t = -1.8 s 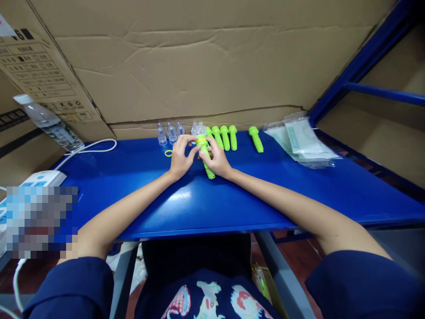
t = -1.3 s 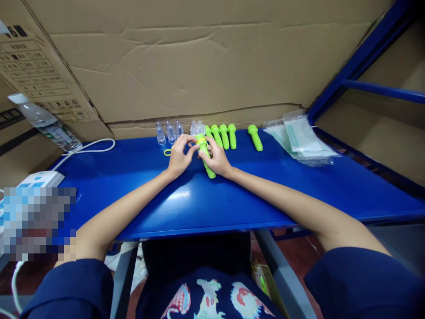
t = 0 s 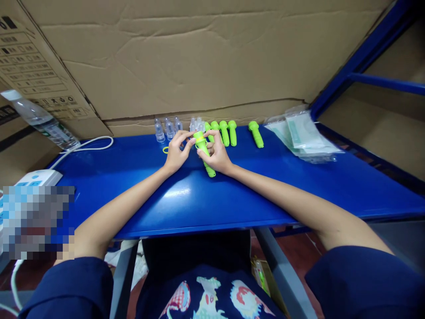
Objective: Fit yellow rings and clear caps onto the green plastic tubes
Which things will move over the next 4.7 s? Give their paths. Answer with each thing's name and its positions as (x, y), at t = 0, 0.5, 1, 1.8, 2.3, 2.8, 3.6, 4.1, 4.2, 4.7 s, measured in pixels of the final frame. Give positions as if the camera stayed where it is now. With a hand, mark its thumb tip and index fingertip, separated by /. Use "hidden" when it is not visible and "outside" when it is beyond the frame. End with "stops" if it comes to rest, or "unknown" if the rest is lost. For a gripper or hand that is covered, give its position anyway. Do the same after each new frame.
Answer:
yellow ring: (200, 140) (198, 142) (196, 143) (197, 142) (201, 135) (201, 138) (196, 141) (205, 133) (208, 131) (203, 135)
left hand: (196, 139)/(197, 134) (194, 137)/(194, 139) (195, 135)/(191, 142) (194, 136)/(193, 137) (198, 139)/(194, 134) (191, 148)/(188, 141) (120, 168)/(110, 150) (206, 144)/(204, 124) (209, 142)/(208, 123) (200, 147)/(200, 134)
right hand: (195, 150)/(202, 139) (194, 152)/(200, 140) (195, 153)/(198, 142) (194, 151)/(201, 140) (196, 145)/(201, 134) (194, 147)/(201, 136) (193, 149)/(196, 139) (201, 138)/(201, 131) (203, 137)/(202, 130) (202, 140)/(200, 129)

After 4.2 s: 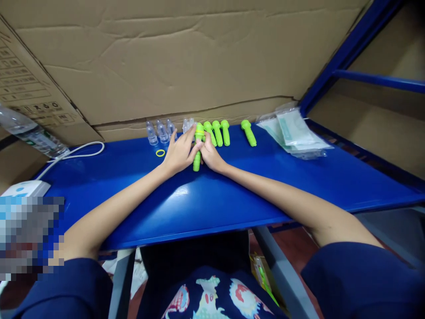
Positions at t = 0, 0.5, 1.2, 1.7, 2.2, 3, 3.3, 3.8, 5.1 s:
yellow ring: (200, 133) (195, 137) (191, 141) (190, 143) (189, 143) (192, 141) (188, 144) (184, 144) (183, 144)
left hand: (201, 144)/(199, 125) (193, 150)/(192, 136) (185, 143)/(187, 145) (185, 142)/(184, 144) (183, 141)/(183, 143) (187, 142)/(185, 137) (185, 141)/(187, 135) (178, 136)/(183, 137) (187, 142)/(184, 139)
right hand: (194, 139)/(194, 132) (194, 143)/(192, 131) (190, 146)/(188, 138) (190, 146)/(187, 143) (190, 145)/(187, 144) (191, 144)/(188, 140) (191, 141)/(189, 149) (184, 153)/(191, 149) (185, 151)/(188, 150)

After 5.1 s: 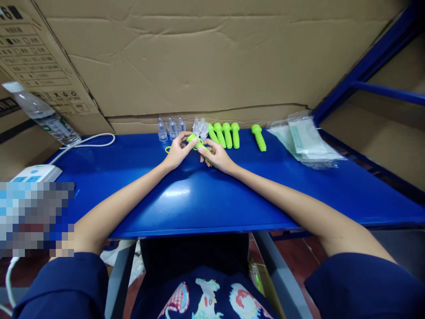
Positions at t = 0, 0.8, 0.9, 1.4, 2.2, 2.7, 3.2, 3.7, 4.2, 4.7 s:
left hand: (199, 140)/(195, 137) (195, 137)/(196, 133) (195, 138)/(196, 133) (188, 133)/(196, 134) (191, 136)/(196, 132) (195, 140)/(197, 132) (192, 137)/(198, 133) (194, 137)/(197, 134) (186, 132)/(196, 135) (200, 143)/(200, 141)
right hand: (197, 149)/(198, 148) (201, 143)/(199, 149) (200, 144)/(199, 150) (200, 144)/(199, 150) (201, 142)/(199, 150) (202, 141)/(199, 149) (202, 141)/(198, 149) (200, 144)/(199, 152) (199, 151)/(198, 144) (206, 149)/(200, 144)

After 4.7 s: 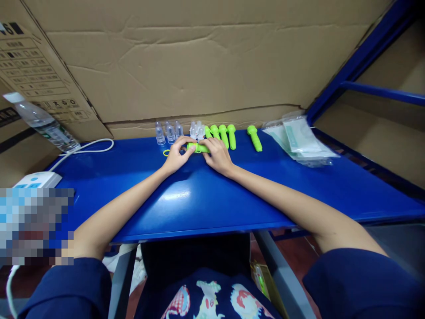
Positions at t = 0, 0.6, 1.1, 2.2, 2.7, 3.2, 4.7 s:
green plastic tube: (199, 148) (208, 135) (242, 130) (243, 137) stops
green plastic tube: (255, 138) (255, 138) hidden (256, 136) (251, 137) (252, 129) (195, 151)
yellow ring: (193, 147) (205, 129) (244, 121) hidden hidden hidden hidden
yellow ring: (167, 152) (167, 152) (167, 152) hidden hidden (167, 146) (182, 144)
left hand: (197, 146)/(197, 144) (185, 136)/(191, 136) (188, 138)/(192, 139) (172, 149)/(173, 149) (174, 152)/(171, 151) (169, 144)/(172, 143) (184, 140)/(187, 141)
right hand: (203, 151)/(197, 147) (204, 140)/(207, 138) (239, 124)/(249, 118) (251, 132)/(258, 126) (248, 134)/(253, 129) (250, 126)/(254, 119) (197, 156)/(188, 146)

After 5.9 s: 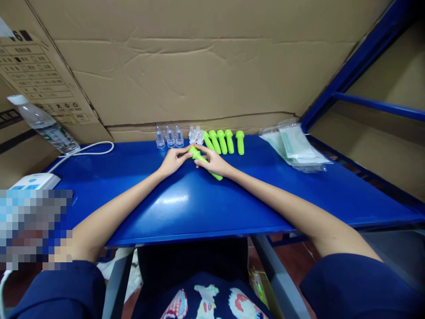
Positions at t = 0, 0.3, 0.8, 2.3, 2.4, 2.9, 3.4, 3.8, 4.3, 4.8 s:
left hand: (196, 154)/(196, 146) (194, 153)/(196, 146) (192, 152)/(195, 143) (192, 150)/(193, 145) (192, 150)/(192, 146) (193, 152)/(195, 151) (192, 152)/(194, 148) (191, 150)/(192, 149) (191, 152)/(186, 154) (189, 155)/(186, 159)
right hand: (194, 162)/(189, 144) (193, 160)/(194, 149) (193, 160)/(197, 150) (192, 158)/(197, 148) (193, 158)/(198, 149) (194, 157)/(200, 149) (194, 156)/(201, 149) (195, 155)/(201, 148) (195, 157)/(200, 151) (195, 158)/(198, 153)

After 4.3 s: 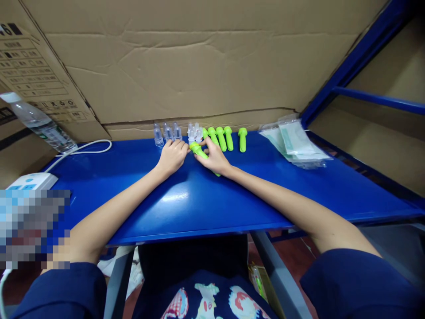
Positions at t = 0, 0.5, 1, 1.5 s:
left hand: (190, 150)/(185, 152) (188, 153)/(185, 157) (189, 157)/(187, 160) (191, 151)/(190, 150)

